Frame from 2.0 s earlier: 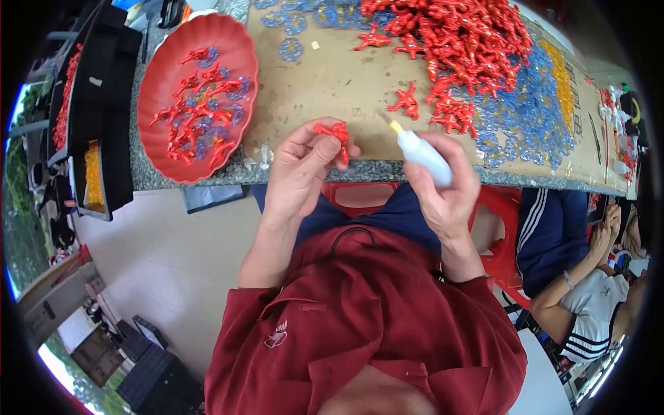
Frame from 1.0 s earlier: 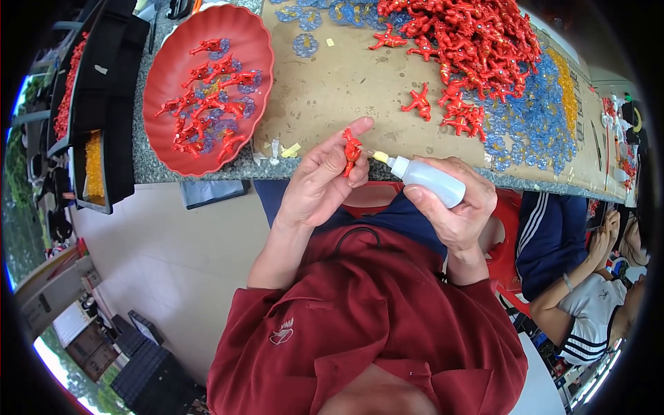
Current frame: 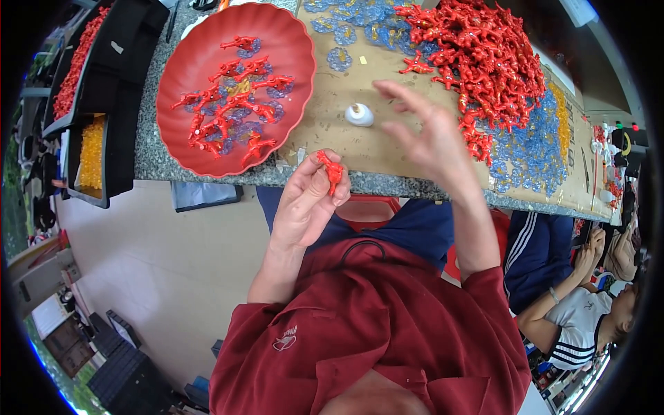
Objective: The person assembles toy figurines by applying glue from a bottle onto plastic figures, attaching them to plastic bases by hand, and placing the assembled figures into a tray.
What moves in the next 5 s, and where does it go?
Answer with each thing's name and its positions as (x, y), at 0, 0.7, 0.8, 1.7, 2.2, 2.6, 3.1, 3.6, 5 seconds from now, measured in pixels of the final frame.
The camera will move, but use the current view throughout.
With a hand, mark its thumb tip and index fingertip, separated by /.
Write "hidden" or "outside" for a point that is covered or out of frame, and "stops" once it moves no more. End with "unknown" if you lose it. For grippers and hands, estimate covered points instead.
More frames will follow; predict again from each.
red plastic figure: (332, 171) (391, 183) (408, 186) (414, 204) (413, 208) (405, 211) (403, 220) (399, 219) (393, 219)
translucent blue plastic base: (339, 59) (420, 152) (424, 172) (431, 215) (425, 219) (415, 226) (412, 237) (402, 237) (392, 242)
left hand: (321, 173)/(337, 157) (382, 183)/(403, 171) (399, 184)/(419, 178) (413, 206)/(414, 195) (412, 210)/(415, 201) (406, 222)/(407, 205) (404, 230)/(409, 215) (394, 234)/(400, 219) (380, 234)/(386, 223)
right hand: (389, 115)/(384, 86) (426, 165)/(418, 134) (431, 187)/(427, 158) (438, 217)/(437, 202) (424, 222)/(430, 204) (414, 229)/(427, 212) (411, 242)/(425, 222) (404, 242)/(421, 223) (400, 251)/(416, 231)

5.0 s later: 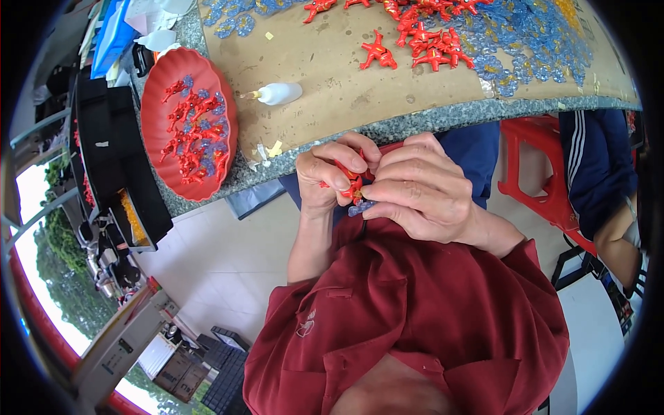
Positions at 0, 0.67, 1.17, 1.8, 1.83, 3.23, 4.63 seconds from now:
white glue bottle with yellow nozzle: (278, 93) (278, 93) (278, 93) (278, 93) (278, 93) (468, 68) (395, 158)
red plastic figure: (352, 184) (357, 186) (364, 185) (172, 132) (159, 131) hidden (157, 135)
red plastic figure: (377, 52) (377, 52) (377, 52) (377, 52) (377, 52) (341, 105) (341, 148)
translucent blue plastic base: (361, 207) (366, 206) (386, 196) hidden hidden hidden (166, 129)
left hand: (341, 205)/(343, 191) (358, 202)/(358, 190) (375, 200)/(372, 180) (165, 149)/(158, 132) (156, 146)/(149, 130) (316, 98)/(332, 78) (310, 143)/(340, 119)
right hand: (371, 217)/(372, 191) (375, 212)/(380, 193) (380, 205)/(385, 184) (378, 152)/(381, 119) (377, 144)/(379, 116) (470, 70)/(472, 40) (390, 169)/(395, 128)

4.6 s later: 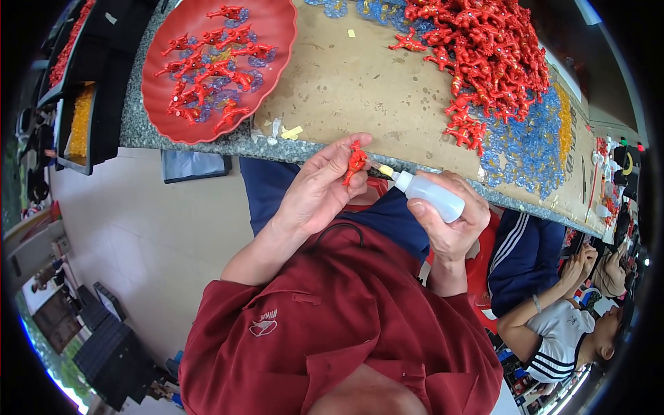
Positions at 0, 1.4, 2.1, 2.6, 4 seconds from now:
white glue bottle with yellow nozzle: (430, 195) (362, 87) stops
red plastic figure: (355, 163) (330, 166) (355, 163) (360, 171) (373, 190)
translucent blue plastic base: hidden (370, 11) (411, 112) (404, 180) (384, 205)
left hand: (339, 145)/(368, 139) (314, 161)/(330, 143) (339, 162)/(357, 142) (353, 178)/(362, 158) (369, 191)/(371, 187)
right hand: (404, 201)/(424, 172) (386, 27)/(388, 2) (413, 125)/(417, 97) (406, 186)/(409, 153) (391, 209)/(393, 188)

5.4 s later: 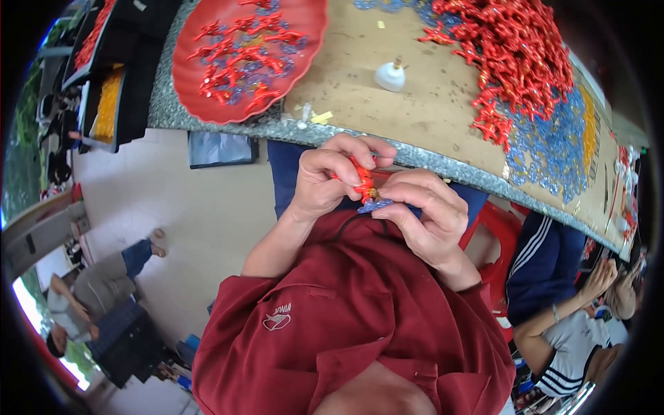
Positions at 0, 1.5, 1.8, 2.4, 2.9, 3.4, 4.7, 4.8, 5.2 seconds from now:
white glue bottle with yellow nozzle: (391, 76) (391, 76) (391, 76) (437, 100) (487, 145) (460, 178) (457, 180) (457, 180) (468, 176)
red plastic figure: (362, 181) (322, 111) (281, 62) (230, 7) stops
red plastic figure: (437, 36) (437, 36) (437, 36) (437, 36) (421, 56) (376, 132) (381, 134) stops
translucent blue plastic base: (375, 205) (346, 123) (224, 7) (251, 7) stops
left hand: (365, 196)/(354, 191) (308, 116)/(317, 95) outside (415, 41)/(414, 29) (424, 64)/(418, 37) (361, 128)/(387, 111) (371, 133)/(397, 116) stops
right hand: (374, 210)/(385, 188) (396, 182)/(405, 156) (420, 142)/(427, 121) (421, 108)/(439, 86) (470, 144)/(485, 124) (429, 179)/(454, 151) (430, 182)/(452, 154) (429, 182)/(452, 154) (440, 177)/(462, 149)

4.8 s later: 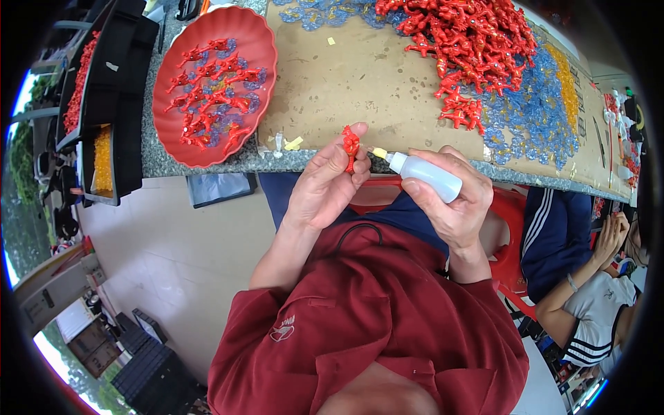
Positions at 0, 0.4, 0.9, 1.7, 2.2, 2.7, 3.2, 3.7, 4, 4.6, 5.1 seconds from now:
white glue bottle with yellow nozzle: (426, 175) (437, 169) (322, 96) stops
red plastic figure: (351, 146) (350, 147) (319, 162) (309, 163) (320, 162) (346, 164) (356, 178) (358, 182) stops
translucent blue plastic base: hidden hidden hidden hidden (378, 85) (381, 169) (377, 196) (379, 198) (381, 195) (378, 196) (377, 200)
left hand: (339, 149)/(362, 126) (338, 152)/(362, 126) (311, 170)/(324, 141) (300, 170)/(315, 139) (306, 168)/(324, 142) (332, 167)/(351, 145) (354, 190)/(350, 166) (358, 191)/(352, 170) (361, 192)/(355, 171) stops
right hand: (400, 184)/(417, 151) (410, 177)/(426, 144) (329, 109)/(330, 82) (372, 72)/(358, 49) (383, 89)/(388, 76) (389, 180)/(380, 151) (388, 193)/(384, 182) (390, 193)/(385, 181) (391, 192)/(386, 180) (390, 193)/(386, 181) (387, 198)/(382, 185)

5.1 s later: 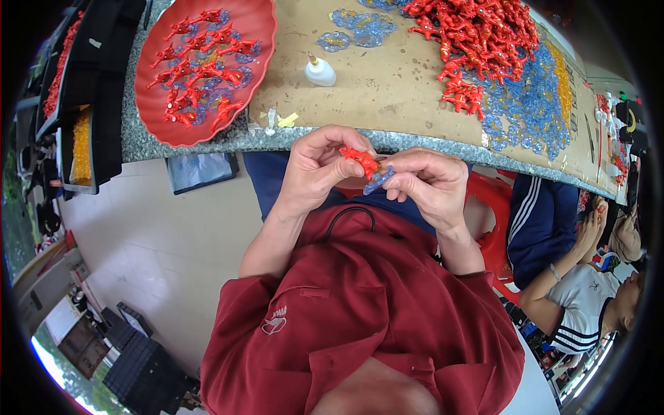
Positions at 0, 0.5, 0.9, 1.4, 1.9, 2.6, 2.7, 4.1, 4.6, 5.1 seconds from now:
white glue bottle with yellow nozzle: (320, 72) (320, 72) (320, 72) (320, 72) (320, 72) (320, 72) (320, 72) (475, 127) (432, 160) (424, 155)
red plastic figure: (362, 162) (362, 161) (354, 169) (352, 172) (363, 173) (220, 25) (212, 14) (240, 20) stops
red plastic figure: hidden hidden hidden hidden hidden hidden hidden (418, 76) (346, 129) (350, 130)
translucent blue plastic base: (379, 181) (375, 178) (371, 185) (363, 193) (381, 187) (238, 25) (231, 15) (253, 23) stops
left hand: (360, 168)/(359, 146) (364, 170)/(362, 149) (350, 180)/(342, 163) (350, 180)/(344, 169) (368, 173)/(366, 166) (218, 34)/(215, 16) (220, 22)/(217, 7) (407, 63)/(415, 59) (331, 119)/(349, 121) (333, 119)/(357, 115)
right hand: (389, 178)/(384, 165) (386, 177)/(385, 163) (372, 186)/(380, 166) (363, 200)/(376, 179) (375, 187)/(387, 169) (377, 132)/(378, 110) (377, 125)/(378, 104) (456, 125)/(473, 105) (403, 165)/(424, 134) (399, 162)/(417, 130)

